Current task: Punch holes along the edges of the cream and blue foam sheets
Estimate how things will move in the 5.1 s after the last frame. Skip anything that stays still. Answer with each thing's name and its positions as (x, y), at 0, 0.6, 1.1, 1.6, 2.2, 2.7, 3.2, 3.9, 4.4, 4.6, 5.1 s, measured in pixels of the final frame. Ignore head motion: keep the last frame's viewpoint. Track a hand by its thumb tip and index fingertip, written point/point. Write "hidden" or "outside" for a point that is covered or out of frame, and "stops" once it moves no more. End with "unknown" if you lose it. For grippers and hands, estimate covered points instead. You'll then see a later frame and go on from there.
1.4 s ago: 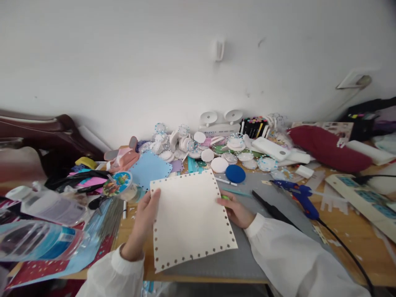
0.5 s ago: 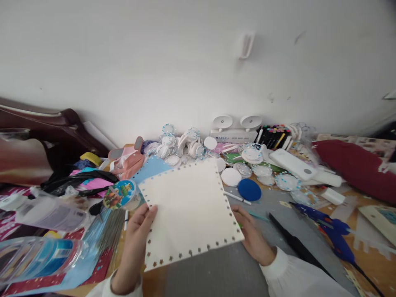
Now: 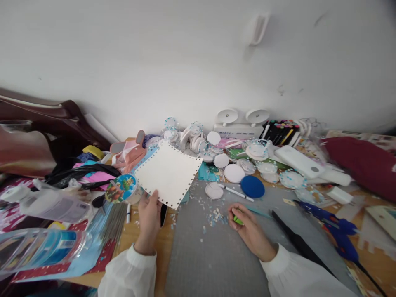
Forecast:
cream foam sheet with punched edges: (168, 173) (169, 171) (139, 111) (144, 140) stops
small green hole punch: (238, 220) (237, 218) (237, 217) (237, 216) (232, 222) (227, 228) hidden hidden hidden hidden hidden
dark smartphone: (163, 214) (163, 214) (163, 214) (163, 214) (163, 196) (158, 205) (145, 224) (154, 217) stops
left hand: (157, 190)/(154, 182) (174, 191)/(169, 191) (146, 136)/(147, 137) (160, 141)/(167, 143) (174, 206)/(161, 192) (165, 213)/(154, 198) (149, 235)/(139, 219) (171, 184)/(174, 180) (168, 181)/(170, 174) stops
right hand: (233, 209)/(230, 211) (232, 208)/(230, 213) (231, 208)/(230, 213) (231, 208)/(229, 213) (229, 236)/(218, 233) (233, 228)/(222, 222) (194, 200)/(188, 197) (192, 189)/(180, 184) (194, 204)/(183, 198) (194, 204)/(183, 194) (190, 204)/(182, 192)

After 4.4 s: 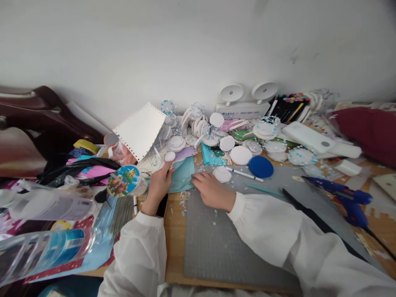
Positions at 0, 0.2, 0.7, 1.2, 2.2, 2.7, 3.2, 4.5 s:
left hand: (172, 170)/(173, 162) (171, 170)/(172, 164) (171, 170)/(173, 161) (174, 173)/(182, 167) (175, 174)/(180, 164) (169, 177)/(181, 165) (167, 178)/(182, 164) (177, 176)/(181, 160)
right hand: (202, 190)/(190, 185) (202, 189)/(189, 181) (198, 191)/(188, 179) (193, 187)/(186, 175) (186, 187)/(183, 172) (186, 186)/(181, 169) (187, 184)/(181, 170) (182, 165)/(179, 167)

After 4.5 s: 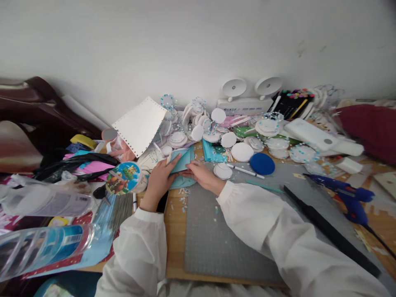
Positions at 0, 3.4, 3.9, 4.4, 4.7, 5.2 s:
small green hole punch: hidden (253, 213) (253, 213) (253, 213) (253, 213) (247, 205)
teal blue foam sheet: (181, 163) outside (261, 284) hidden outside (287, 281)
stack of plain cream sheets: (170, 157) (172, 166) stops
left hand: (178, 172)/(182, 156) (242, 273)/(249, 267) (216, 255)/(208, 227) outside outside (257, 251)/(254, 261)

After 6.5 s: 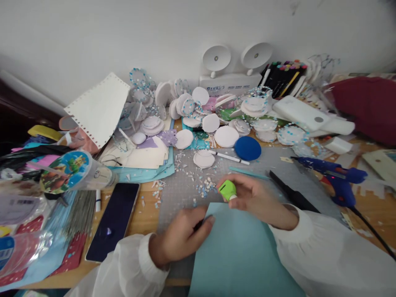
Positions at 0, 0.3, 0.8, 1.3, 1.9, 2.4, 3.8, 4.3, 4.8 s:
small green hole punch: (228, 191) (225, 201) (225, 187) (229, 192) (223, 204) (220, 208) (211, 217) (215, 202) (216, 199)
teal blue foam sheet: (238, 254) (238, 257) (236, 256) (237, 255) (235, 257) (235, 258) (233, 268) (230, 261) (231, 260)
left hand: (213, 220)/(207, 230) (212, 219)/(209, 229) (212, 220)/(204, 231) (212, 219)/(204, 230) (212, 219)/(206, 228) (212, 219)/(209, 225) (225, 237)/(205, 219) (216, 218)/(206, 217) (204, 213)/(202, 224)
right hand: (229, 204)/(220, 186) (222, 215)/(217, 198) (221, 199)/(219, 182) (225, 201)/(223, 188) (220, 218)/(214, 200) (218, 222)/(212, 206) (212, 221)/(208, 218) (210, 211)/(207, 200) (214, 213)/(209, 195)

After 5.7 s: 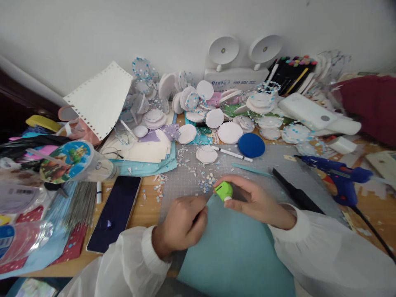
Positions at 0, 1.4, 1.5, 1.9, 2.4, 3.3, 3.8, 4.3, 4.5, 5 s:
small green hole punch: (224, 191) (220, 201) (220, 200) (218, 199) (219, 202) (214, 208) (218, 196) (222, 198) (222, 199) (216, 207)
teal blue foam sheet: (232, 252) (230, 253) (230, 253) (230, 253) (230, 255) (229, 262) (229, 255) (227, 253) (227, 253) (226, 259)
left hand: (206, 210)/(203, 221) (205, 210)/(205, 218) (205, 210)/(205, 217) (204, 207)/(202, 216) (211, 210)/(207, 210) (226, 227)/(205, 215) (207, 200)/(206, 211) (205, 199)/(204, 211) (205, 199)/(202, 213) (226, 229)/(213, 210)
right hand: (224, 203)/(216, 186) (217, 211)/(213, 199) (217, 211)/(212, 198) (216, 212)/(212, 196) (215, 212)/(214, 202) (213, 215)/(211, 209) (214, 208)/(211, 192) (218, 208)/(215, 194) (218, 208)/(215, 197) (215, 216)/(212, 208)

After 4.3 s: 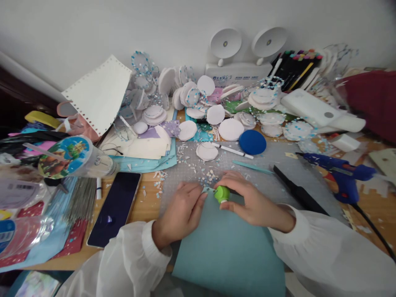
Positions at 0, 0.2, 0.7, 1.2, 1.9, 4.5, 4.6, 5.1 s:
small green hole punch: (222, 195) (222, 196) (216, 204) (217, 203) (225, 180) outside (368, 273) (236, 170)
teal blue foam sheet: (226, 248) (227, 249) (225, 255) (223, 256) (226, 248) outside outside (277, 295)
left hand: (205, 196)/(204, 207) (205, 196)/(202, 209) (225, 225)/(212, 207) (225, 222)/(213, 207) (207, 197)/(205, 209) outside outside outside
right hand: (218, 204)/(215, 191) (217, 204)/(215, 194) (214, 212)/(212, 204) (213, 211)/(211, 203) (228, 183)/(215, 177) outside/(385, 274) outside/(334, 252) (241, 159)/(224, 176)

